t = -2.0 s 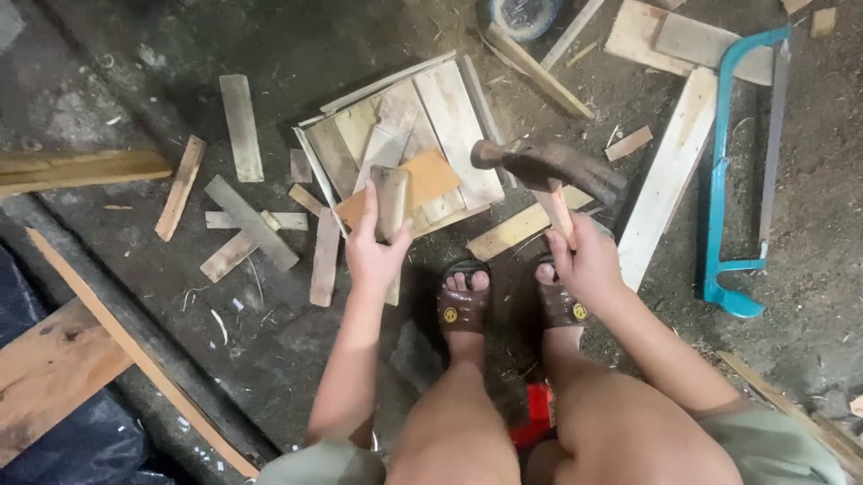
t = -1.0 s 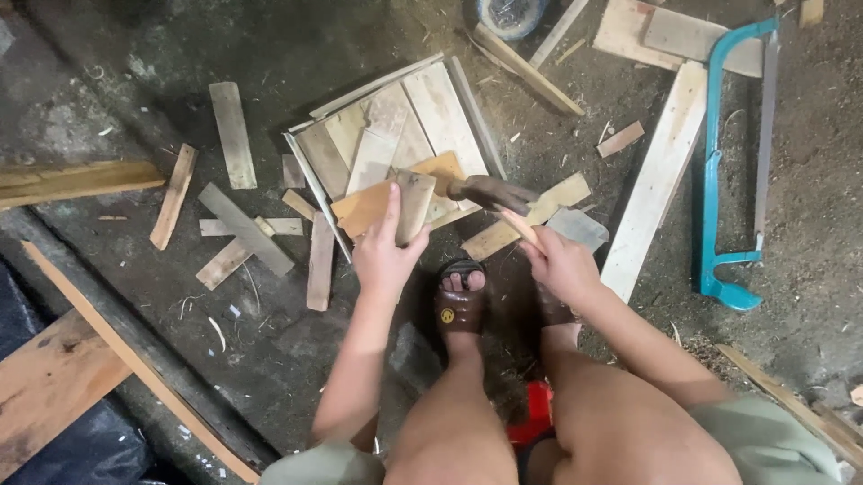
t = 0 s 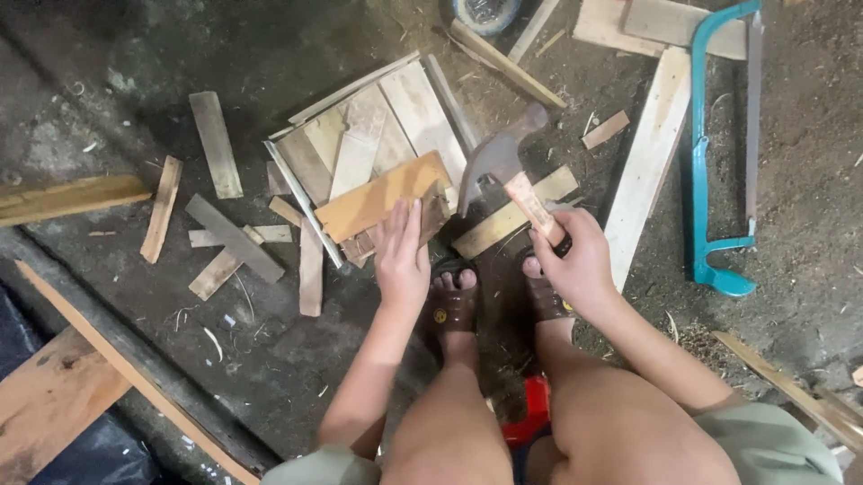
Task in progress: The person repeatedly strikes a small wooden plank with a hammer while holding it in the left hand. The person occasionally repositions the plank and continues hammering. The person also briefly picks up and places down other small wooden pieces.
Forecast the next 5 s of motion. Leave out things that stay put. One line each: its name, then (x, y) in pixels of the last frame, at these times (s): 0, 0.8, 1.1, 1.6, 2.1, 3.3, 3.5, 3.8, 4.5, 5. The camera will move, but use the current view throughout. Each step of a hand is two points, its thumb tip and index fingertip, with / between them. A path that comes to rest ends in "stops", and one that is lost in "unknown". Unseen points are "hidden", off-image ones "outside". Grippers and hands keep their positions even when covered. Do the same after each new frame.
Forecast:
claw hammer: (520, 190) (516, 197) (518, 196) (512, 199) (510, 200) (511, 205) (507, 204) (502, 206) (514, 245) (523, 261)
gray-brown wooden plank: (427, 220) (434, 221) (436, 221) (437, 221) (433, 225) (431, 240) (432, 237) (438, 249) (427, 254) (438, 251)
left hand: (421, 230)/(419, 200) (437, 232)/(424, 196) (439, 233)/(428, 199) (446, 231)/(431, 196) (442, 244)/(443, 228) (442, 245)/(436, 210) (442, 243)/(431, 207) (449, 248)/(454, 235) (440, 258)/(442, 258) (438, 262)/(441, 239)
right hand: (529, 234)/(549, 220) (527, 238)/(552, 223) (527, 238)/(555, 222) (525, 246)/(547, 225) (540, 257)/(548, 220) (540, 249)/(549, 219) (533, 252)/(544, 220) (532, 255)/(540, 226) (543, 241)/(550, 241) (547, 263)/(561, 242)

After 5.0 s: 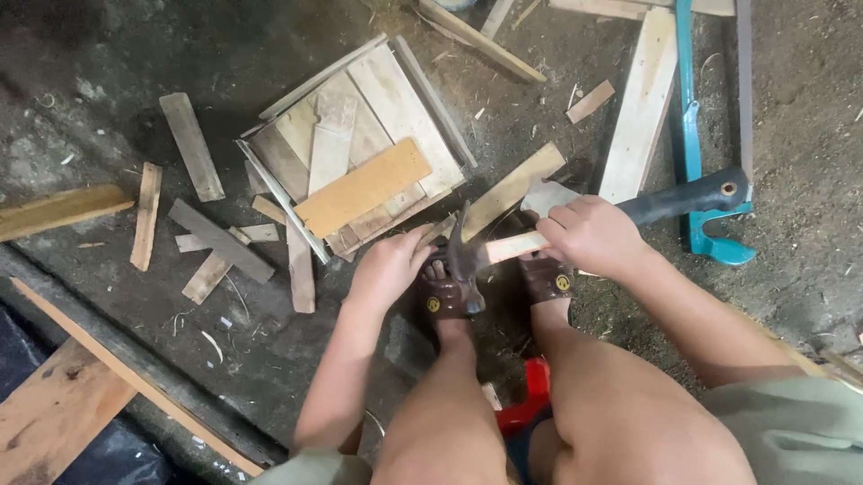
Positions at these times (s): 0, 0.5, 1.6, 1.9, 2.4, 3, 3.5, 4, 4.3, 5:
claw hammer: (512, 247) (518, 257) (517, 258) (509, 260) (507, 267) (506, 275) (514, 285) (512, 290) (509, 269) (490, 240)
gray-brown wooden plank: (425, 242) (430, 248) (432, 249) (435, 248) (436, 252) (440, 261) (442, 274) (446, 269) (447, 241) (418, 226)
left hand: (424, 253)/(427, 229) (423, 258)/(425, 236) (428, 261)/(431, 233) (431, 262)/(429, 233) (433, 274)/(427, 233) (431, 278)/(434, 237) (443, 317)/(438, 248) (438, 300)/(425, 269) (437, 263)/(422, 244) (427, 237)/(400, 244)
right hand: (536, 247)/(551, 225) (546, 251)/(557, 229) (545, 247)/(554, 233) (540, 256)/(545, 241) (536, 260)/(537, 244) (532, 281)/(553, 282) (543, 298)/(551, 299) (540, 308)/(555, 311) (535, 287)/(549, 301) (502, 258)/(526, 248)

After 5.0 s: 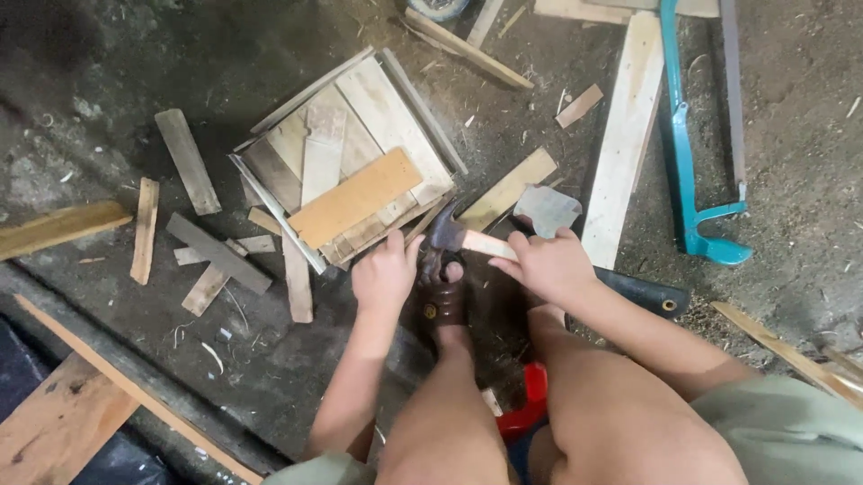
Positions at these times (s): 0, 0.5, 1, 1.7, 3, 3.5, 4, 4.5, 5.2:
claw hammer: (487, 244) (485, 238) (487, 235) (498, 250) (500, 240) (516, 244) (543, 246) (542, 250) (542, 256)
gray-brown wooden plank: (414, 232) (417, 220) (418, 215) (423, 225) (433, 214) (423, 218) (395, 215) (345, 228) (331, 169)
left hand: (423, 242)/(397, 250) (423, 229)/(397, 237) (425, 229)/(401, 232) (423, 246)/(398, 245) (459, 254)/(426, 243) (459, 248)/(416, 233) (398, 220)/(392, 218) (354, 210)/(359, 226) (313, 150)/(308, 157)
right hand: (499, 262)/(523, 251) (497, 255)/(521, 250) (500, 252)/(524, 247) (519, 265)/(530, 246) (512, 262)/(537, 259) (531, 263)/(546, 252) (552, 272)/(574, 275) (555, 276)/(574, 277) (551, 282)/(573, 280)

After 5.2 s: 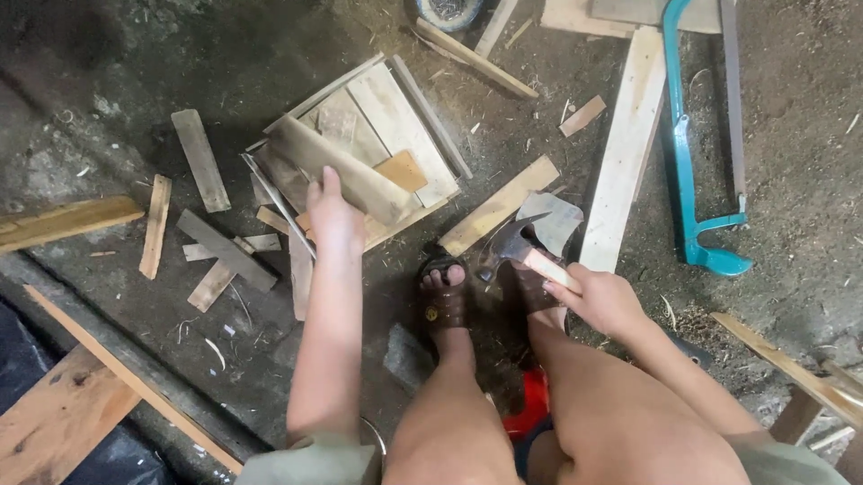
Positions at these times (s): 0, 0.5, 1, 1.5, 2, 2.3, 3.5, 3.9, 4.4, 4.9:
claw hammer: (542, 264) (541, 265) (539, 265) (539, 264) (537, 241) (529, 236) (492, 198) (492, 180) (494, 162) (501, 168)
gray-brown wooden plank: (343, 172) (326, 173) (333, 184) (346, 196) (351, 193) (349, 198) (368, 196) (373, 195) (377, 192) (381, 192)
orange wooden plank: (382, 185) (382, 185) (382, 185) (382, 185) (382, 185) (382, 185) (354, 176) (357, 179) (364, 189) (368, 189)
left hand: (326, 153)/(321, 161) (321, 174)/(317, 185) (330, 182)/(331, 195) (340, 197)/(342, 210) (387, 221)/(342, 197) (389, 208)/(373, 170) (396, 197)/(361, 173) stops
right hand: (551, 289)/(573, 289) (553, 289)/(573, 290) (550, 291)/(572, 293) (550, 288)/(569, 287) (545, 274)/(558, 262) (542, 263)/(542, 249) (477, 217)/(494, 219) (482, 209)/(483, 192) (490, 203)/(490, 179) (485, 203)/(493, 181)

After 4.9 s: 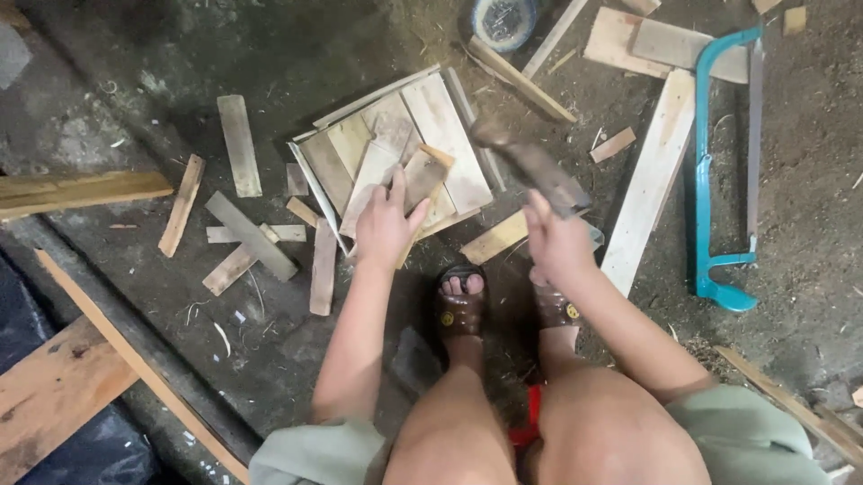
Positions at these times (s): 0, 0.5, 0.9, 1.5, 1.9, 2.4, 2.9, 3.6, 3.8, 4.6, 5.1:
claw hammer: (539, 178) (547, 204) (512, 212) (505, 207) (519, 207) (524, 234) (543, 205) (491, 214) (519, 210) (536, 207) (522, 219)
gray-brown wooden plank: (414, 190) (409, 200) (414, 201) (416, 208) (413, 205) (414, 206) (417, 202) (417, 204) (415, 204) (424, 210) (424, 206)
orange wooden plank: (433, 175) (428, 182) (432, 210) (431, 221) (424, 218) (424, 219) (428, 222) (426, 225) (427, 225) (434, 189) (437, 198)
left hand: (429, 203)/(399, 169) (427, 215)/(391, 186) (429, 216)/(395, 192) (430, 224)/(395, 201) (429, 217)/(394, 186) (430, 219)/(394, 185) (430, 219)/(397, 185) (429, 222)/(395, 185) (430, 220)/(395, 182) (439, 224)/(414, 218) (433, 218)/(408, 216)
right hand: (521, 209)/(529, 190) (531, 233)/(539, 230) (507, 235)/(515, 231) (506, 238)/(511, 232) (512, 239)/(518, 238) (513, 246)/(523, 243) (526, 225)/(530, 226) (504, 237)/(515, 232) (510, 230)/(512, 225) (542, 235)/(545, 216) (534, 239)/(523, 253)

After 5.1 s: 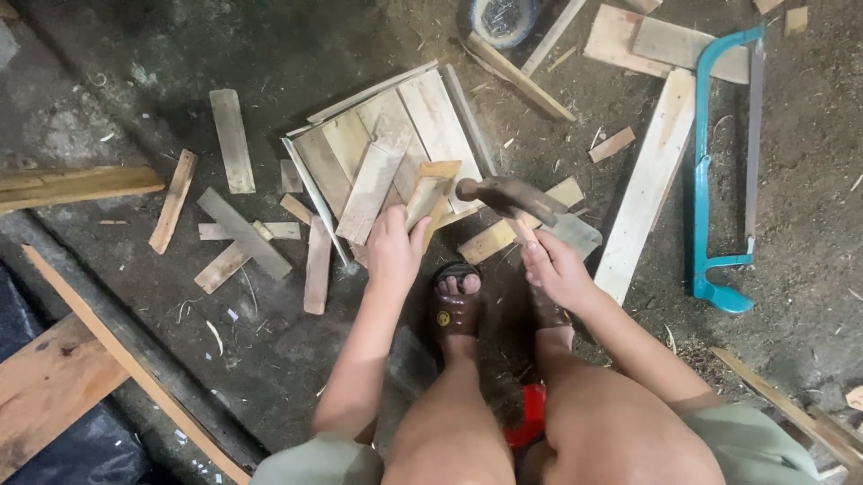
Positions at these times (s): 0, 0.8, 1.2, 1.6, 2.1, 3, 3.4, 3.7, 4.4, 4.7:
claw hammer: (522, 220) (503, 209) (514, 199) (526, 211) (544, 245) (531, 244) (520, 237) stops
gray-brown wooden plank: (422, 206) (441, 218) (410, 232) (441, 254) (457, 249) (464, 255) (458, 268) (456, 261) (456, 250) (456, 251)
orange wooden plank: (438, 202) (445, 255) (467, 216) stops
left hand: (431, 219)/(406, 217) (452, 228)/(421, 216) (409, 211)/(398, 223) (451, 237)/(438, 240) (473, 253)/(453, 247) (472, 264)/(465, 240) (472, 264)/(460, 241) (472, 256)/(462, 233) (459, 259)/(459, 232) (455, 259)/(459, 234)
right hand: (533, 241)/(522, 254) (509, 225)/(508, 223) (523, 224)/(515, 221) (528, 244)/(545, 225) (538, 264)/(561, 255) (526, 266)/(544, 251) (532, 265)/(540, 252) (536, 264)/(545, 243) (541, 265)/(544, 247) (544, 267)/(543, 245)

